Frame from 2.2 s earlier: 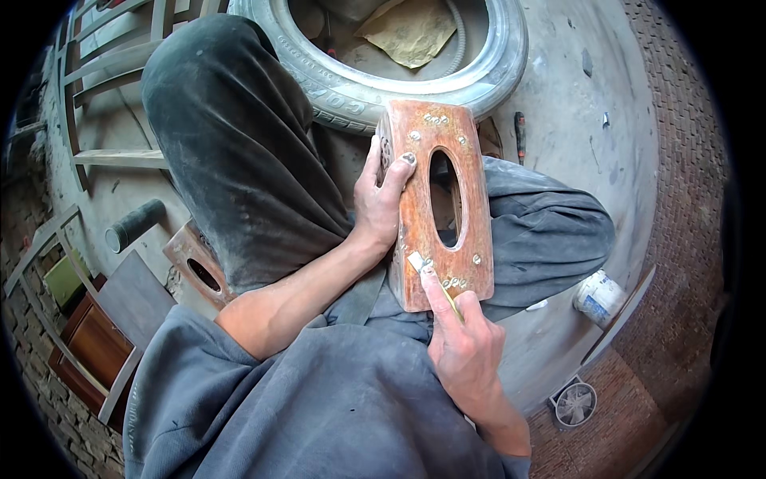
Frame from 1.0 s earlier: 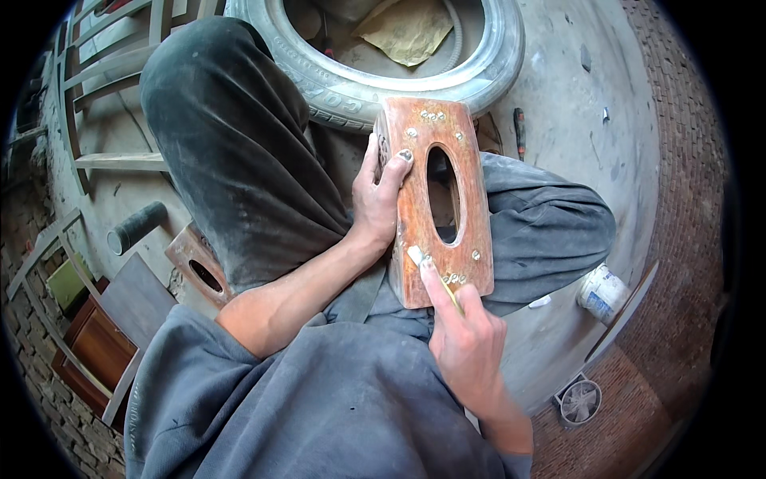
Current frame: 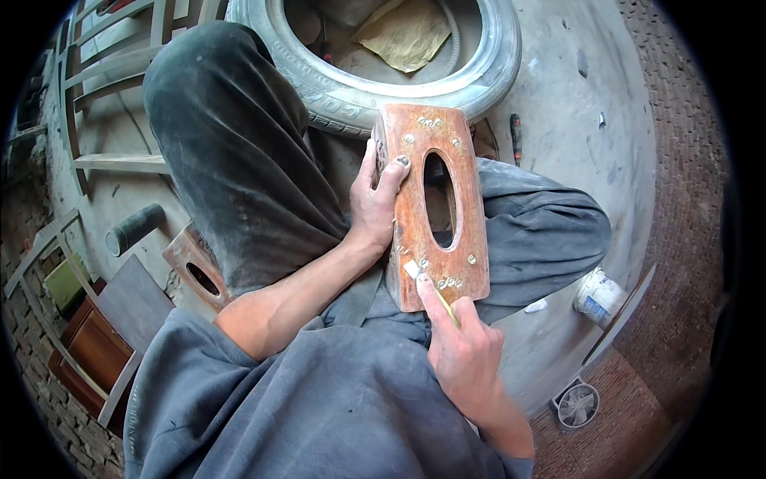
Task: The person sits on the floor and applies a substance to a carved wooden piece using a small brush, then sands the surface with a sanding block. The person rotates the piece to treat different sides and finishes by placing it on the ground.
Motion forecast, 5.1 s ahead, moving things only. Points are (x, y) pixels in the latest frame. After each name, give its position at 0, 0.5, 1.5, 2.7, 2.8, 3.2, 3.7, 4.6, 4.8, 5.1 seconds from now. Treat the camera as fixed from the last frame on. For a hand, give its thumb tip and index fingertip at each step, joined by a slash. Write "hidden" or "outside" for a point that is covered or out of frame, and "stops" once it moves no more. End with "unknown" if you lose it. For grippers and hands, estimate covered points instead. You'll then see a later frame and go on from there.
small yellow-handled scraper tool: (438, 297) (439, 286) (435, 280) (434, 265) (435, 277) (433, 261) stops
right hand: (445, 314)/(424, 276) (446, 304)/(423, 267) (441, 310)/(418, 268) (437, 293)/(417, 250) (439, 299)/(419, 256) (439, 294)/(419, 249) (438, 299)/(416, 255) (443, 288)/(422, 247) stops

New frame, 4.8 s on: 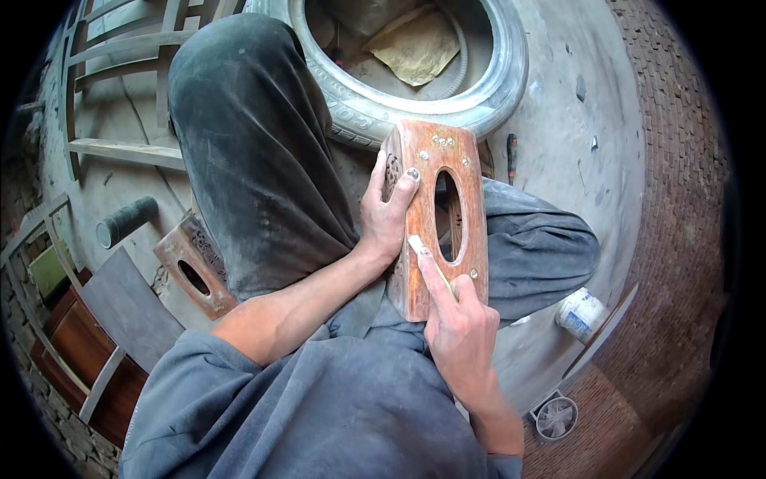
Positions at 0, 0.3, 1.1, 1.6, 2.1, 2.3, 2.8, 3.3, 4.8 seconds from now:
small yellow-handled scraper tool: (438, 272) (436, 277) (432, 280) (480, 232) (471, 217) (471, 214) (468, 229) (441, 306) (434, 304)
left hand: (413, 176)/(389, 152) (412, 177)/(388, 154) (414, 176)/(387, 153) (421, 251)/(388, 210) (419, 242)/(374, 212) (424, 285)/(384, 234) (397, 190)/(363, 179) (424, 180)/(398, 152) (425, 182)/(397, 152)
right hand: (440, 301)/(423, 258) (437, 304)/(422, 263) (438, 306)/(417, 263) (481, 245)/(490, 212) (474, 234)/(480, 200) (472, 232)/(479, 198) (472, 246)/(476, 211) (437, 323)/(425, 286) (434, 319)/(421, 279)

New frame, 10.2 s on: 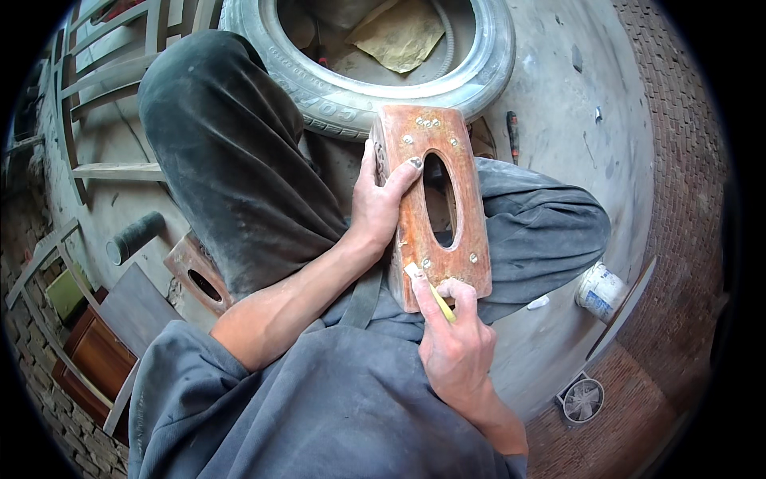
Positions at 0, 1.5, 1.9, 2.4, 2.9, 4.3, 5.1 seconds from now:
small yellow-handled scraper tool: (434, 295) (435, 288) (434, 285) (434, 285) (433, 285) (484, 203) (480, 196)
left hand: (414, 165)/(390, 137) (412, 165)/(391, 137) (413, 165)/(391, 138) (412, 165)/(391, 137) (413, 165)/(392, 137) (420, 272)/(397, 215) (406, 280)/(389, 232)
right hand: (436, 314)/(419, 276) (435, 308)/(418, 270) (436, 307)/(419, 268) (437, 306)/(418, 267) (437, 306)/(417, 265) (476, 210)/(491, 172) (464, 207)/(485, 166)

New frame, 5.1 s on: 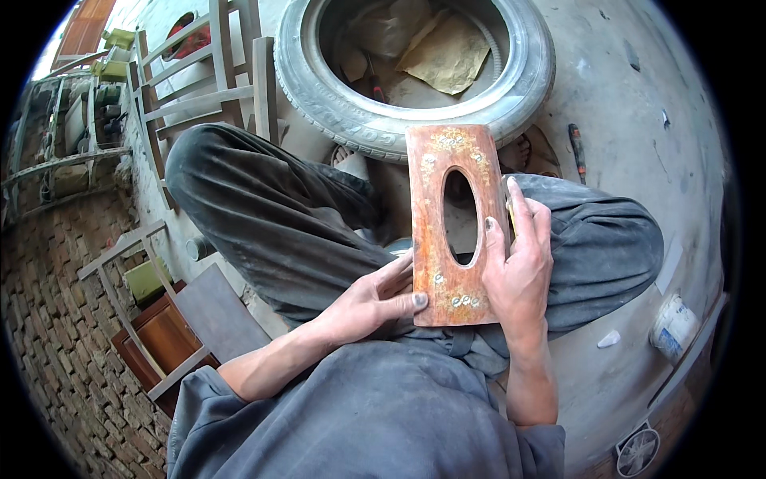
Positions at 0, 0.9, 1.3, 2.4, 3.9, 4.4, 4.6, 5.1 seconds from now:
small yellow-handled scraper tool: (510, 212) (507, 218) (462, 275) (457, 279) (454, 282) (455, 253) (453, 253) (457, 246)
left hand: (426, 295)/(426, 249) (439, 282)/(422, 234) (445, 300)/(419, 228) (448, 302)/(419, 223) (447, 302)/(420, 221) (447, 278)/(420, 222) stops
right hand: (495, 224)/(514, 179) (497, 229)/(505, 182) (467, 302)/(439, 258) (461, 301)/(438, 261) (456, 302)/(434, 261) (456, 277)/(435, 236) (456, 277)/(434, 231) (458, 273)/(437, 224)

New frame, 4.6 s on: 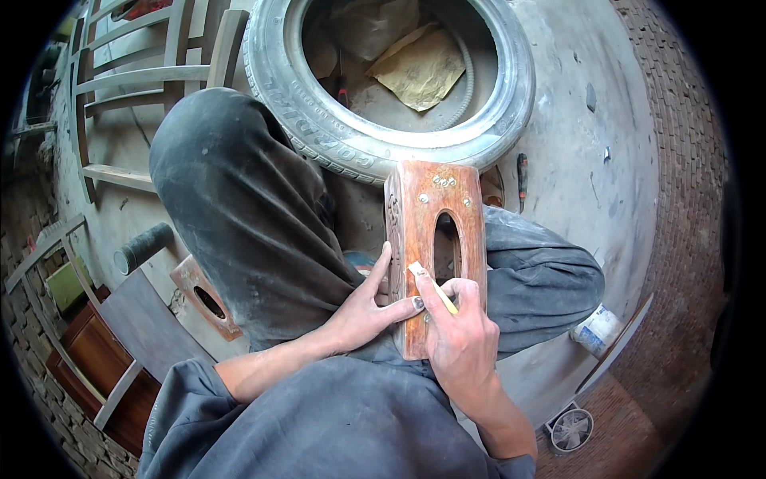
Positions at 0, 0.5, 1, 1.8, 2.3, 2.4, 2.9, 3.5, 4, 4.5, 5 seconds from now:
small yellow-handled scraper tool: (437, 291) (439, 284) (435, 272) (436, 267) (433, 270) (434, 279) (434, 273) (435, 283) (434, 284) (447, 244) (488, 238)
left hand: (419, 305)/(383, 245) (422, 311)/(384, 248) (421, 310)/(384, 248) (422, 311)/(385, 248) (421, 310)/(387, 246) (420, 309)/(387, 244) (419, 309)/(386, 242) (422, 310)/(385, 248) (420, 308)/(383, 247) (418, 282)/(394, 239) (409, 266)/(394, 243)
right hand: (435, 311)/(422, 272) (436, 306)/(423, 264) (434, 303)/(420, 259) (437, 298)/(420, 256) (437, 300)/(417, 257) (439, 304)/(417, 259) (436, 300)/(419, 258) (432, 303)/(419, 258) (434, 302)/(420, 259) (447, 261)/(439, 220) (483, 240)/(491, 202)

